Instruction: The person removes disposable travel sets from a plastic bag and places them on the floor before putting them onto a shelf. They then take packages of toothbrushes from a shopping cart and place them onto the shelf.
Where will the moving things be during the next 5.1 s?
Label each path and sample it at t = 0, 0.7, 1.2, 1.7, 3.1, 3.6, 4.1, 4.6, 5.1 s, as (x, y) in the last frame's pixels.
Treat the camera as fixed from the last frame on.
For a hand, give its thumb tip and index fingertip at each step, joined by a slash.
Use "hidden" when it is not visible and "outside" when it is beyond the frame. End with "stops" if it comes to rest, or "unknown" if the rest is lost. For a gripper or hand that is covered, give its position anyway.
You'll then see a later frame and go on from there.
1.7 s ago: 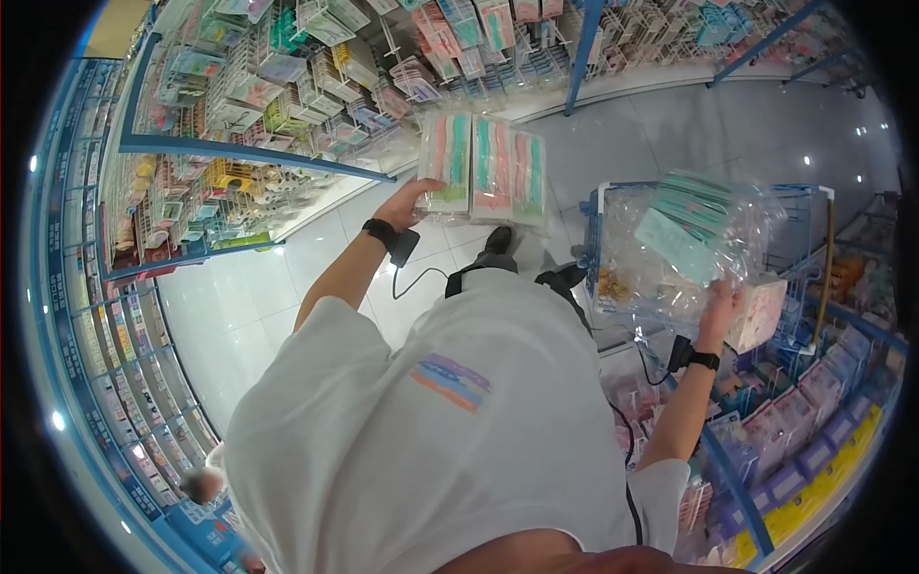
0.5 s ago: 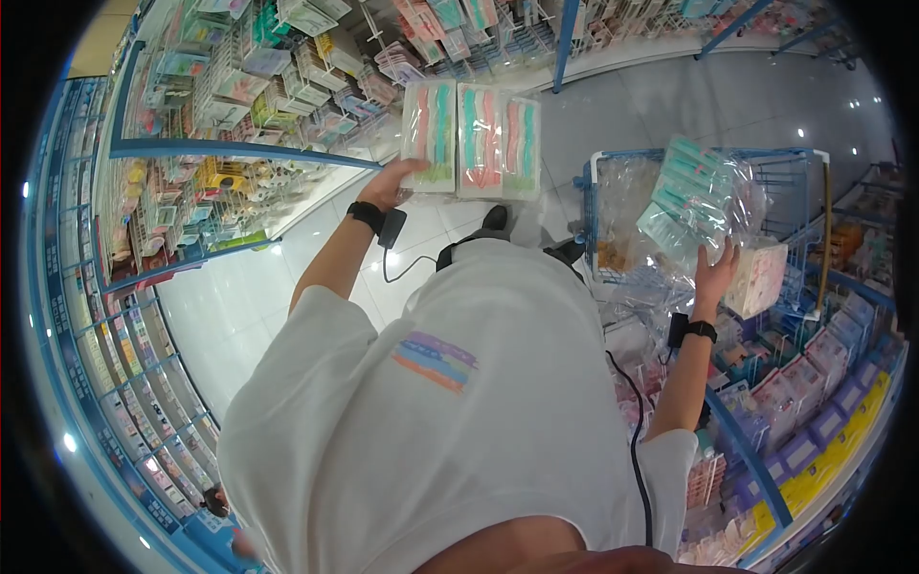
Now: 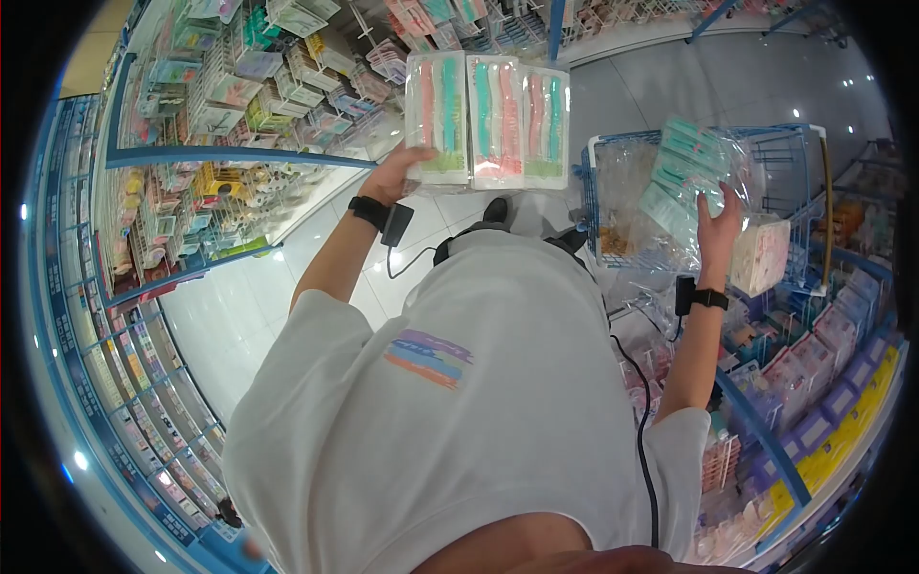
flat clear pack of carded pink and teal toothbrushes: (487, 121) (512, 123) (534, 130) (573, 149) (670, 159) (652, 166) (642, 165) (629, 168) (624, 169)
clear bag of mint-green packets: (694, 181) (749, 195) stops
left hand: (432, 152)/(439, 135) (440, 142)/(453, 139) (464, 138)/(475, 129) (540, 180)/(563, 130) (580, 171)/(575, 107) (589, 176)/(591, 133) (600, 161)/(595, 135) (593, 161)/(593, 137) (583, 152)/(574, 130)
right hand: (705, 197)/(724, 186) (681, 214)/(685, 195) (670, 217)/(675, 196) (643, 217)/(681, 160) (685, 194)/(700, 181) (684, 190)/(692, 175) (679, 186)/(685, 172) (670, 197)/(676, 175) (663, 194)/(675, 171)

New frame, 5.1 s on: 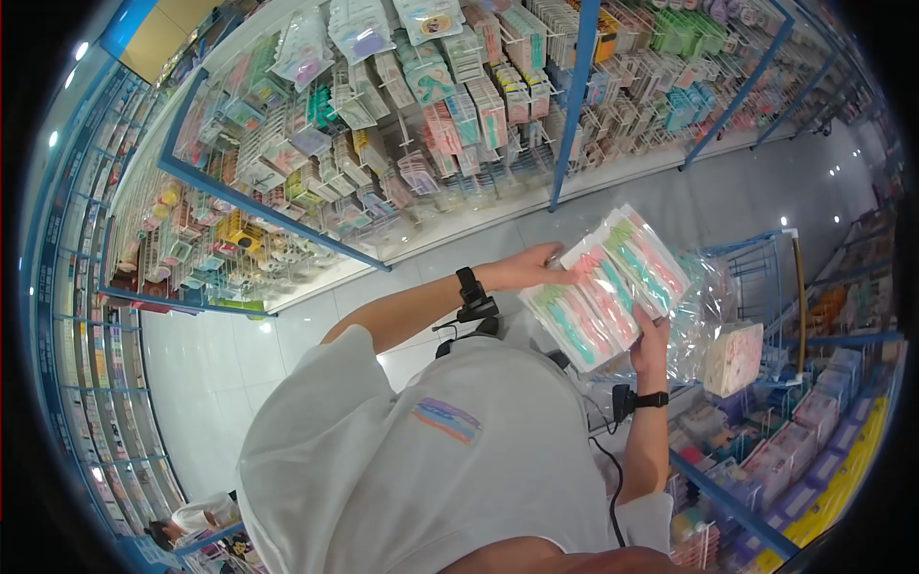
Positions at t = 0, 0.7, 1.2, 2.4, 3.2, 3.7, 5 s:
flat clear pack of carded pink and teal toothbrushes: (605, 288) (619, 255) (600, 257) (570, 259) (565, 258) (534, 238) (527, 223)
left hand: (572, 273)/(566, 255) (576, 258)/(570, 228) (569, 249)/(563, 228) (547, 256)/(540, 234) (525, 246)/(534, 243) (488, 235)/(498, 230) (473, 221)/(487, 212)
right hand: (635, 308)/(648, 289) (642, 289)/(646, 275) (640, 296)/(624, 293) (693, 317)/(703, 308) (671, 322)/(679, 310) (658, 334)/(666, 322) (650, 337)/(658, 324)

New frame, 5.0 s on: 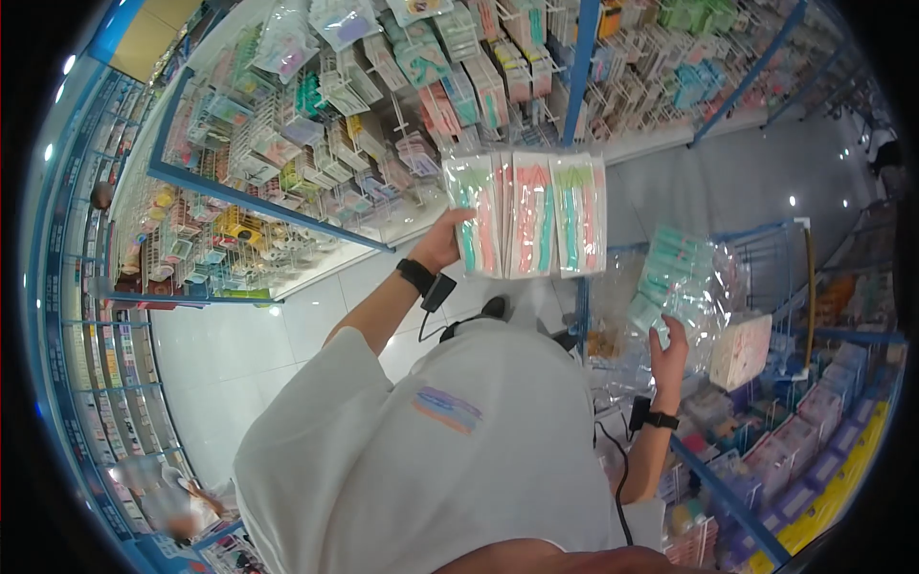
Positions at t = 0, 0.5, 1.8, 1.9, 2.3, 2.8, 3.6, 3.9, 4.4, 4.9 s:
flat clear pack of carded pink and teal toothbrushes: (527, 212) (526, 220) (547, 230) (550, 233) (571, 238) (688, 247) (703, 294) stops
large clear bag of multicolored toothbrushes: hidden hidden hidden hidden hidden (767, 305) (728, 272) (717, 273) (739, 277) (804, 291)
left hand: (470, 212)/(485, 201) (472, 216)/(484, 204) (488, 221)/(507, 214) (492, 222)/(512, 216) (512, 226)/(530, 222) (661, 226)/(663, 222) (692, 290)/(680, 273) (691, 288)/(678, 275) (688, 294)/(674, 281) (697, 285)/(684, 272)
right hand: (656, 331)/(665, 318) (653, 331)/(661, 319) (657, 331)/(666, 318) (659, 331)/(669, 317) (672, 352)/(681, 339) (742, 389)/(749, 379) (742, 290)/(745, 288) (736, 287)/(737, 288) (762, 272)/(760, 273) (835, 289)/(830, 289)

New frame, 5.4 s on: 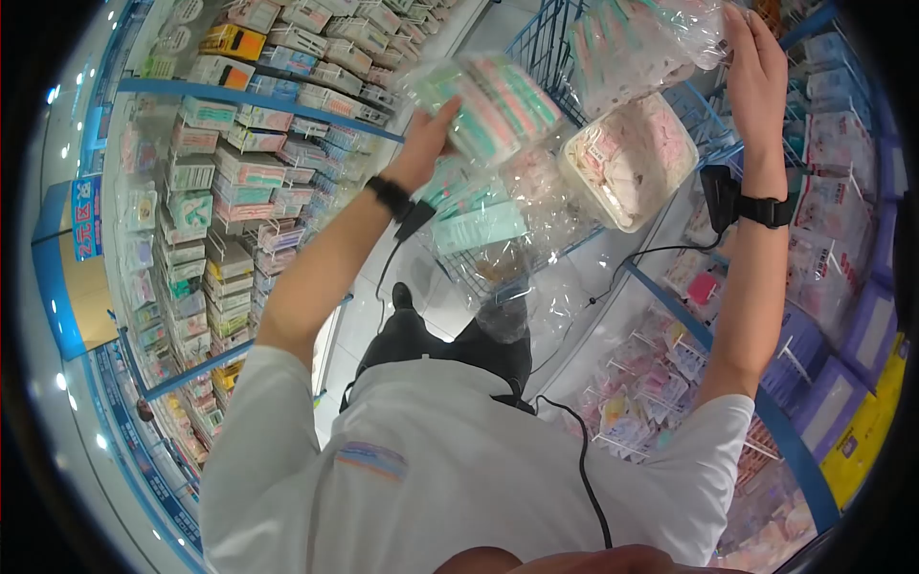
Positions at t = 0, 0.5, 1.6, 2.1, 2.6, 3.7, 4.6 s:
flat clear pack of carded pink and teal toothbrushes: (481, 108) (538, 100) hidden hidden hidden hidden hidden
clear bag of mint-green packets: (468, 201) (468, 201) (468, 201) (468, 201) (440, 187) (522, 116) (563, 78)
large clear bag of multicolored toothbrushes: (639, 46) (640, 85) (286, 123) (264, 256) (284, 262) (295, 281) (302, 282)
left hand: (457, 102)/(456, 101) (548, 96)/(527, 81) (299, 177)/(308, 139) (243, 278)/(244, 245) (250, 296)/(253, 277) (262, 317)/(266, 298) (266, 322)/(273, 307)
right hand: (733, 12)/(729, 32) (737, 47)/(734, 74) outside (175, 204)/(185, 192) (424, 212)/(424, 161) (514, 93)/(534, 87) (579, 58)/(591, 65)

